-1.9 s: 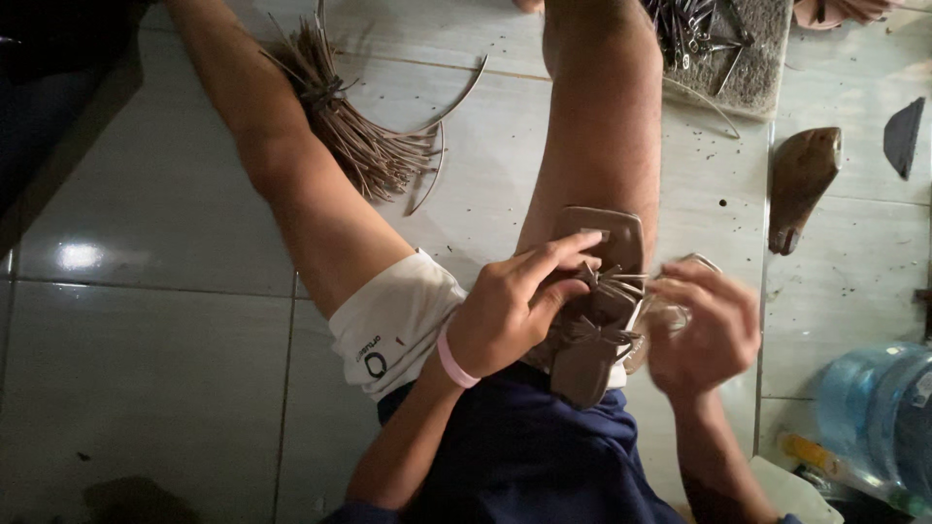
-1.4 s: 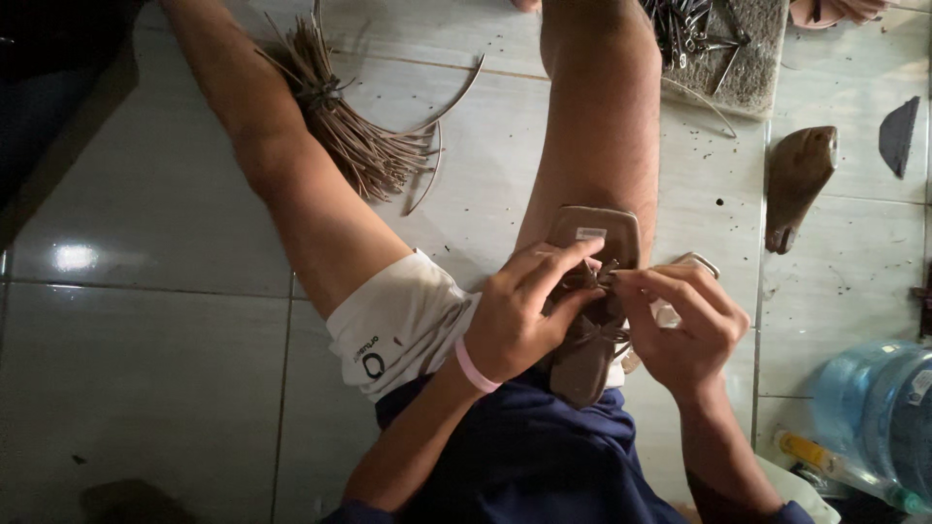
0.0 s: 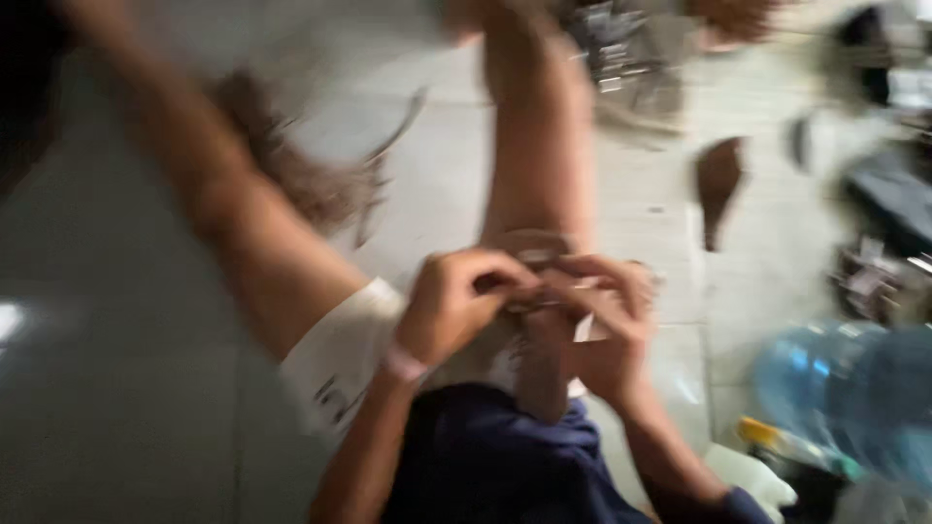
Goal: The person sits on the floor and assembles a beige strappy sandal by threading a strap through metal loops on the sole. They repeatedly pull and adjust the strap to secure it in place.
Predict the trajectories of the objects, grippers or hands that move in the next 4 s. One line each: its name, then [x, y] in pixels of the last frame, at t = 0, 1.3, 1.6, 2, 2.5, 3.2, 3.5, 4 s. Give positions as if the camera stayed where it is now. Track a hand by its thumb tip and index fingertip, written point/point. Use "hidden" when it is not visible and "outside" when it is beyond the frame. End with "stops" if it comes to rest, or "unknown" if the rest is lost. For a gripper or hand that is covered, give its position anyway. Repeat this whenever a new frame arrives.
beige strappy sandal: [542, 327] [540, 320] [535, 319] [524, 318] [560, 318] [553, 314] [552, 316] [560, 316]
left hand: [525, 288]/[530, 274] [490, 278]/[494, 262] [473, 265]/[475, 262] [465, 265]/[464, 266] [499, 268]/[504, 269] [532, 260]/[531, 257] [529, 254]/[529, 257] [549, 283]/[543, 236]
right hand: [550, 308]/[550, 282] [557, 300]/[549, 288] [544, 300]/[559, 281] [537, 309]/[549, 282] [542, 300]/[541, 264] [539, 287]/[546, 260] [538, 272]/[549, 258] [557, 283]/[582, 259]

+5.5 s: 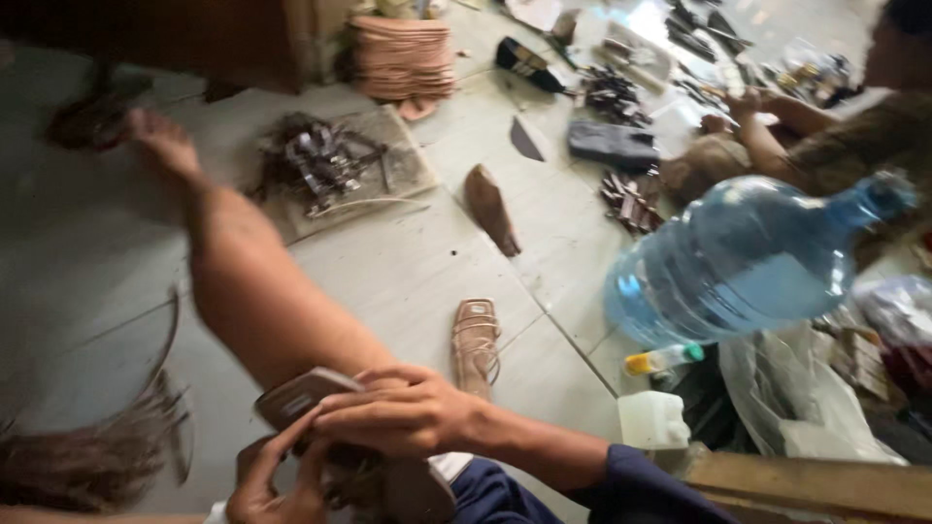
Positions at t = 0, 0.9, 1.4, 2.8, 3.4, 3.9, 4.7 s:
beige strappy sandal: [357, 466] [283, 425] [275, 409] [277, 396] [293, 402] [315, 416] [346, 461]
left hand: [326, 439]/[317, 410] [260, 452]/[266, 448] [264, 453]/[271, 442] [270, 435]/[276, 424] [276, 434]/[280, 421] [284, 425]/[291, 417] [287, 425]/[295, 422]
right hand: [366, 431]/[339, 429] [333, 454]/[320, 444] [312, 450]/[296, 429] [317, 439]/[303, 426] [320, 449]/[317, 435] [323, 447]/[312, 427] [320, 449]/[301, 433]

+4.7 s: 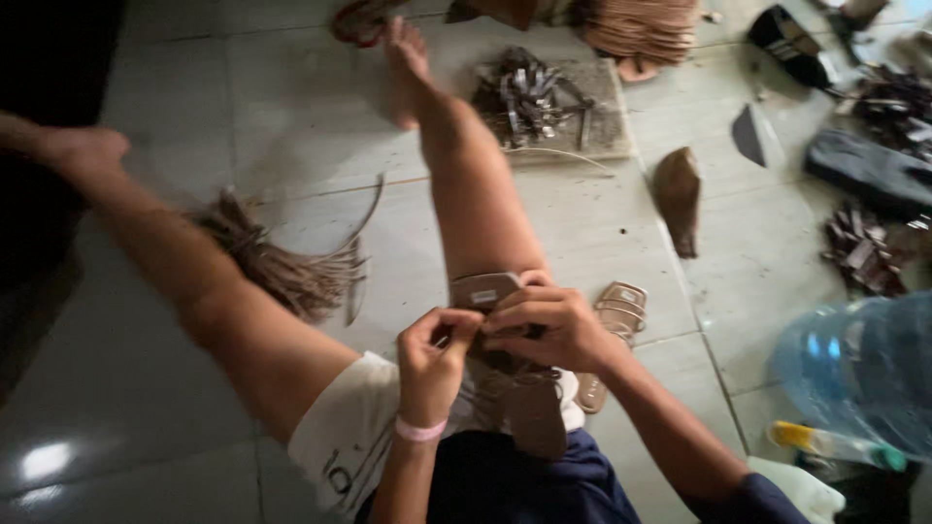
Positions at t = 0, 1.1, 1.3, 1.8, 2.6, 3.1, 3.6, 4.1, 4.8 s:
beige strappy sandal: [513, 367] [495, 359] stops
left hand: [474, 315]/[480, 316] [497, 333]/[483, 317] [497, 334]/[491, 323] [474, 347]/[449, 302] [474, 343]/[473, 312] [486, 336]/[477, 312] [489, 338]/[478, 308] [475, 350]/[477, 311] [478, 351]/[475, 314]
right hand: [496, 347]/[489, 326] [522, 307]/[512, 300] [518, 304]/[510, 302] [538, 290]/[530, 274] [521, 331]/[511, 310] [516, 314]/[501, 313] [513, 318]/[502, 310] [517, 317]/[520, 309] [510, 315]/[511, 308]

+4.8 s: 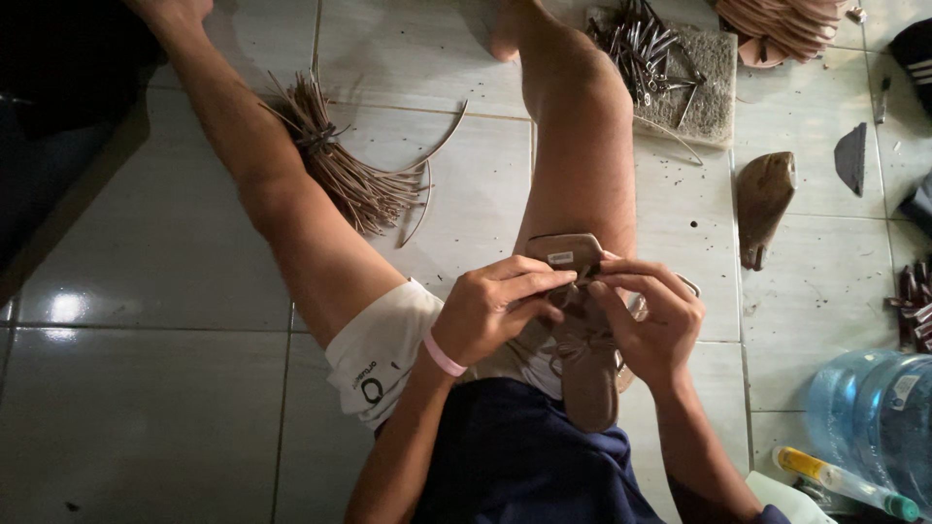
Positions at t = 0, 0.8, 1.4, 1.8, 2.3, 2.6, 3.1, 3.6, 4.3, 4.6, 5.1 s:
beige strappy sandal: [581, 330] [579, 329] [593, 336] [613, 327] [655, 319] [728, 272] [669, 165] stops
beige strappy sandal: [638, 317] [638, 317] [638, 317] [638, 317] [638, 317] [638, 317] [638, 317] [668, 312] [760, 279] [657, 293] [663, 295]
left hand: [561, 314]/[572, 275] [551, 324]/[572, 273] [557, 325]/[561, 262] [460, 306]/[449, 287] [334, 328]/[327, 325] [328, 354]/[325, 356] [334, 360]/[336, 364] [336, 360]/[342, 366] [335, 360]/[347, 370] [335, 360]/[349, 371] [328, 357]/[348, 369]
right hand: [599, 285]/[604, 278] [601, 302]/[608, 288] [624, 305]/[625, 274] [605, 328]/[605, 295] [650, 315]/[647, 288] [726, 278]/[718, 257] [661, 250]/[673, 240] [642, 311]/[679, 289] [722, 300]/[732, 272] [641, 305]/[665, 270] [635, 323]/[681, 236]

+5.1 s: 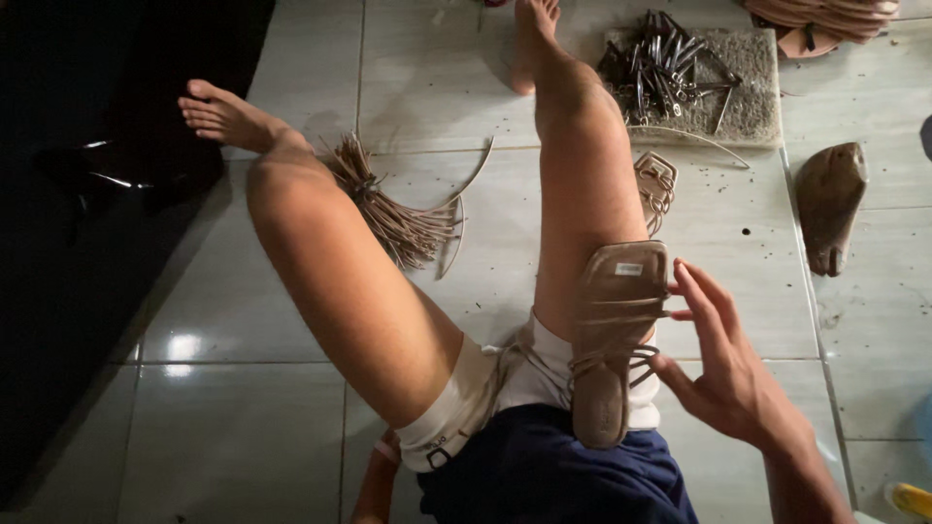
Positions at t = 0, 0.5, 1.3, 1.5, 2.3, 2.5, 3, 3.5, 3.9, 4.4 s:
thin beige strap: [465, 188] [465, 188] [453, 182] [422, 187] [695, 358] [695, 410] [652, 405] [700, 407] [658, 381] [632, 330]
left hand: [380, 401]/[399, 411] outside/[159, 483] [450, 177]/[445, 183] [427, 177]/[428, 186] [659, 460]/[652, 451] [601, 375]/[595, 358] [605, 340]/[602, 331] [605, 302]/[607, 285] [636, 294]/[618, 290] [612, 236]/[614, 228]
right hand: [646, 358]/[676, 265] [650, 351]/[674, 279] [650, 354]/[688, 294] [668, 342]/[688, 294] [698, 355]/[668, 360] [689, 376]/[673, 410] [640, 373]/[623, 400] [682, 361]/[680, 403] [648, 322]/[627, 352] [641, 418]/[651, 333]

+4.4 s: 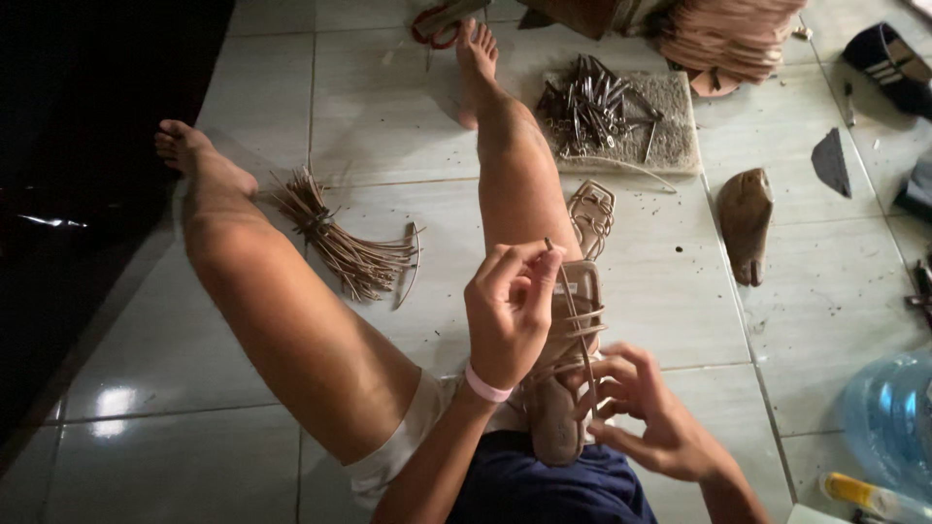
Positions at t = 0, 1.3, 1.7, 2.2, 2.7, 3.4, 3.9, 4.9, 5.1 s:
beige strappy sandal: [565, 361] [556, 364] [542, 364] [535, 364] [532, 364] [530, 365] [527, 366] [560, 373] [559, 371]
thin beige strap: [582, 346] [573, 279] [541, 304] [561, 304] [539, 302] [576, 344] [580, 333] [675, 360] [674, 352]
left hand: [557, 256]/[559, 250] [558, 324]/[572, 273] [546, 328]/[545, 281] [551, 356]/[548, 284] [557, 340]/[517, 292] [552, 344]/[546, 337] [547, 338]/[545, 332] [574, 339]/[576, 333] [579, 340]/[584, 335]
right hand: [593, 429]/[598, 347] [567, 346]/[572, 337] [572, 359]/[570, 354] [564, 342]/[561, 326] [571, 338]/[555, 321] [565, 314]/[553, 283] [541, 314]/[538, 289] [610, 306]/[603, 306] [613, 302]/[607, 296]

